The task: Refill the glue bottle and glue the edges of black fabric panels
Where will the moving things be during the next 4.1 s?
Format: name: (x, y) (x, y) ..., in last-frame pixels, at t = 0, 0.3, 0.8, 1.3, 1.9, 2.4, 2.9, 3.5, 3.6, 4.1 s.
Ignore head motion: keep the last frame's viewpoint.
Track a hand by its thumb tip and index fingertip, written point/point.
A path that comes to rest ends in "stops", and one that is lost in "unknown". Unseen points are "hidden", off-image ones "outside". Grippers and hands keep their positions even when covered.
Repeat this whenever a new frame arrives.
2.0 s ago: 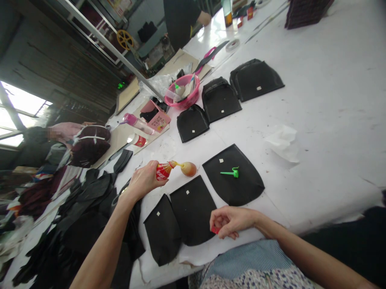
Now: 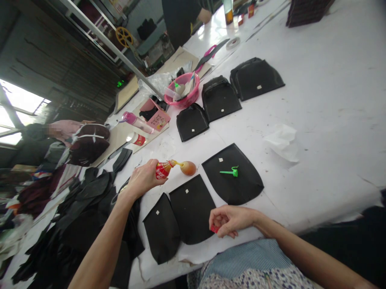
large glue bottle with red label: (159, 172) (159, 172) (160, 173) (163, 177) (165, 180) (166, 181) (167, 181) stops
red bottle cap: (214, 229) (214, 228) (214, 228) (214, 229) (214, 229) (213, 218) (213, 213) (206, 200) stops
left hand: (167, 177)/(158, 170) (167, 177)/(158, 170) (168, 177)/(159, 170) (173, 179)/(164, 173) (174, 180)/(167, 174) (174, 181)/(168, 174) (177, 181)/(170, 174) stops
right hand: (219, 241)/(211, 230) (219, 240)/(211, 230) (219, 240)/(211, 231) (219, 241)/(211, 230) (219, 242)/(212, 230) (213, 231)/(210, 218) (216, 216)/(209, 212) (209, 201)/(212, 205) (210, 195)/(212, 197) (194, 176)/(188, 158)

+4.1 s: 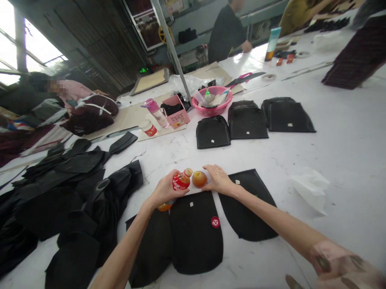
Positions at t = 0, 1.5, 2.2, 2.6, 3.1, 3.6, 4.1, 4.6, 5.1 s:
large glue bottle with red label: (177, 185) (178, 185) (178, 185) (178, 185) (179, 185) (171, 186) (117, 244) outside outside
small translucent glue squeeze bottle: (200, 179) (199, 179) (199, 179) (199, 179) (199, 177) (193, 176) (152, 213) outside outside
left hand: (188, 190)/(181, 180) (189, 190)/(182, 179) (189, 190)/(182, 180) (189, 190)/(182, 180) (189, 190)/(182, 180) (182, 191)/(175, 180) (137, 245)/(125, 229) outside outside
right hand: (203, 190)/(201, 168) (200, 188)/(197, 174) (199, 188)/(197, 174) (200, 187)/(198, 174) (199, 186)/(196, 173) (192, 187)/(191, 171) (153, 228)/(153, 204) outside outside

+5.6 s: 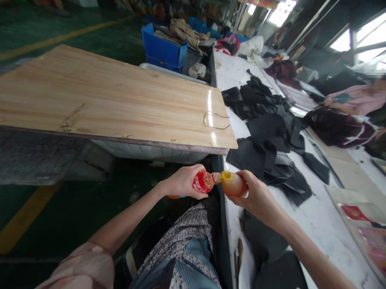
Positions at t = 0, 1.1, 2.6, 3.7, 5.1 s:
small translucent glue squeeze bottle: (233, 185) (231, 176) (236, 177) (236, 178) (232, 180)
right hand: (230, 193)/(234, 181) (229, 184)/(231, 171) (235, 185)/(236, 172) (236, 186)/(236, 174) (232, 187)/(233, 175)

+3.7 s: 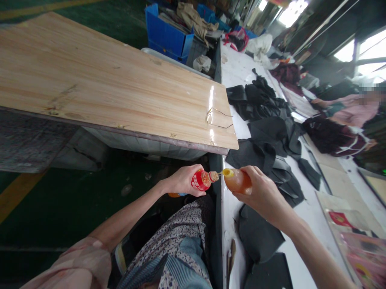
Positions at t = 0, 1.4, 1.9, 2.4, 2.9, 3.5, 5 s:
small translucent glue squeeze bottle: (237, 181) (232, 182) (232, 183) (226, 184) (224, 182) (220, 183) (219, 184)
right hand: (237, 189)/(238, 176) (232, 190)/(234, 177) (230, 191)/(233, 178) (223, 192)/(227, 180) (220, 192)/(224, 179) (214, 192)/(220, 178) (214, 195)/(219, 179)

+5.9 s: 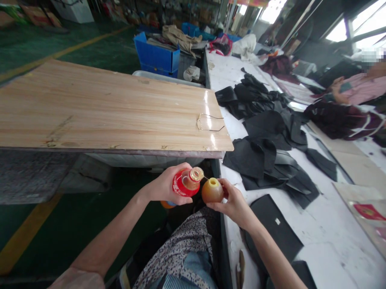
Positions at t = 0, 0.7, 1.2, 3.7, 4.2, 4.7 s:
large glue bottle with red label: (183, 185) (163, 176) (190, 193) hidden hidden hidden
small translucent glue squeeze bottle: (212, 192) (217, 190) (237, 193) hidden hidden hidden
left hand: (191, 201)/(193, 177) (173, 182)/(172, 163) (196, 201)/(196, 182) unknown
right hand: (207, 204)/(212, 185) (211, 203)/(218, 186) (230, 198)/(238, 188) outside outside outside

